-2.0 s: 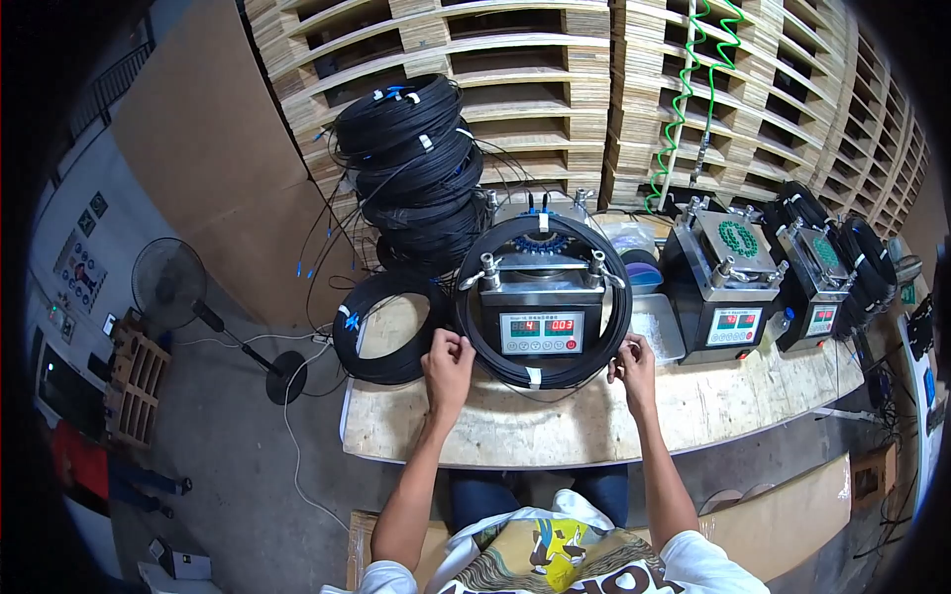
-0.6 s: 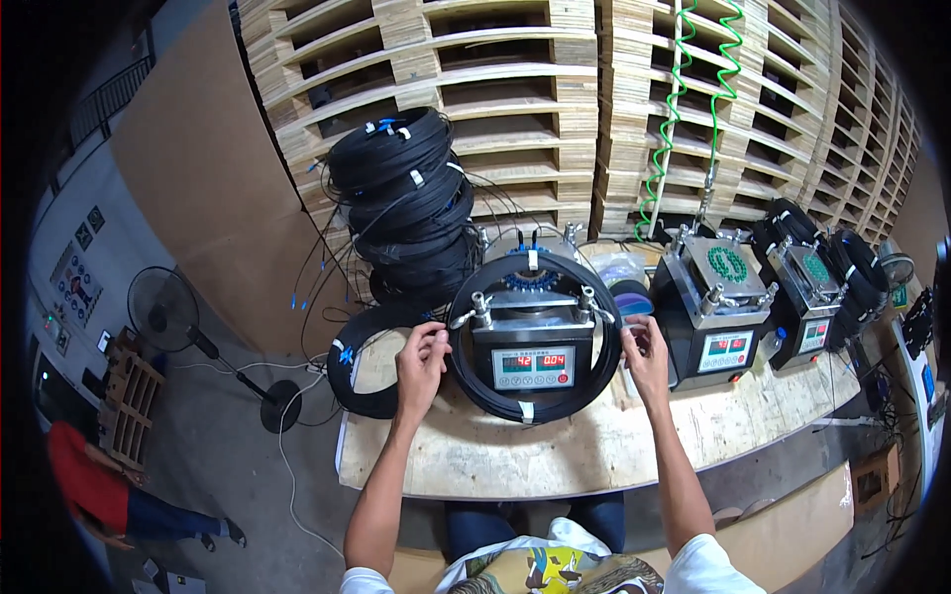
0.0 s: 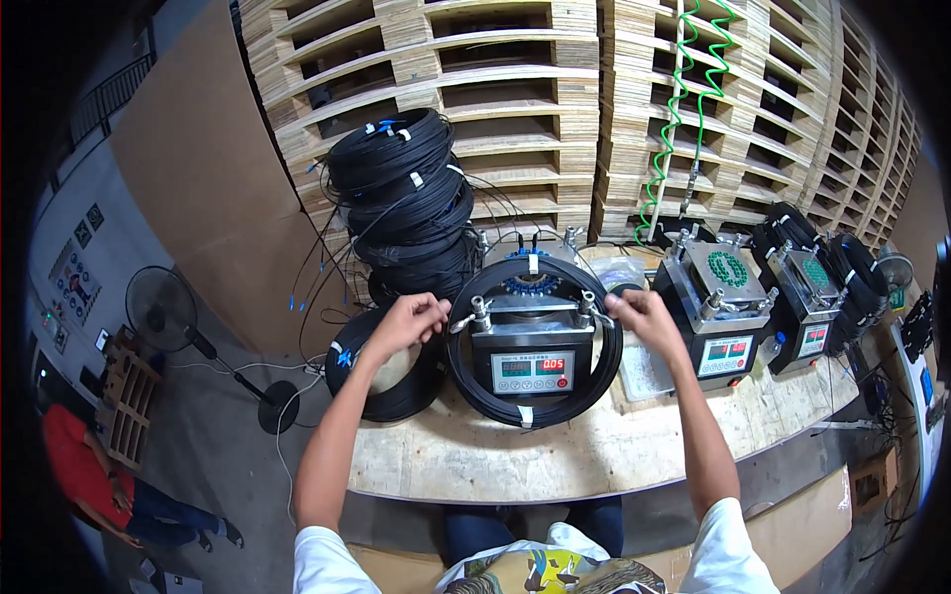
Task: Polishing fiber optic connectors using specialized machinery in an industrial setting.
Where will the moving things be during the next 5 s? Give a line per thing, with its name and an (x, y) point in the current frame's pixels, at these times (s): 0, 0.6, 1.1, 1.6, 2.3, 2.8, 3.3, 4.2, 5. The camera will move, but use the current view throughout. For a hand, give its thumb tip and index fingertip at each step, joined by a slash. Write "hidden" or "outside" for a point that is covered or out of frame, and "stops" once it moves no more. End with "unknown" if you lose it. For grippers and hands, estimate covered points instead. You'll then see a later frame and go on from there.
left hand: (450, 303)/(445, 318) (475, 229)/(475, 242) (476, 229)/(481, 242) (497, 224)/(481, 237) (504, 222)/(478, 232) stops
right hand: (612, 301)/(621, 315) (582, 224)/(586, 236) (589, 225)/(587, 226) (570, 229)/(582, 230) stops

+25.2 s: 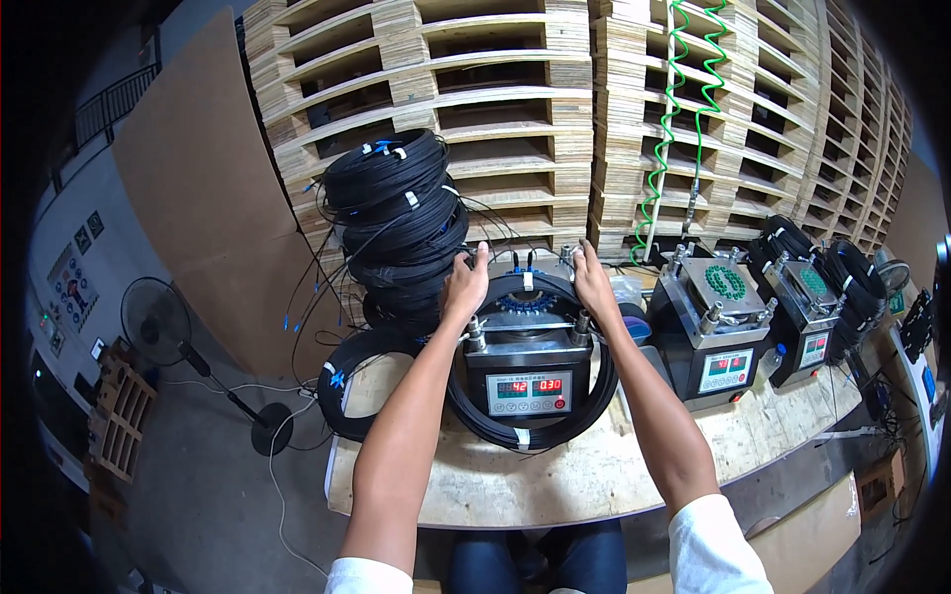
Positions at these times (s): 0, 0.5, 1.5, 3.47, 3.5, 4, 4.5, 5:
metal clamp with lever: (471, 260) (471, 259) (466, 259) (480, 260) (449, 267) (493, 262) (486, 261) (467, 277)
left hand: (488, 243)/(465, 258) (487, 244)/(472, 258) (489, 246)/(467, 253) (479, 242)/(468, 254) (464, 244)/(456, 254) (491, 241)/(489, 247) (476, 226)/(509, 250) (468, 332)/(462, 334)

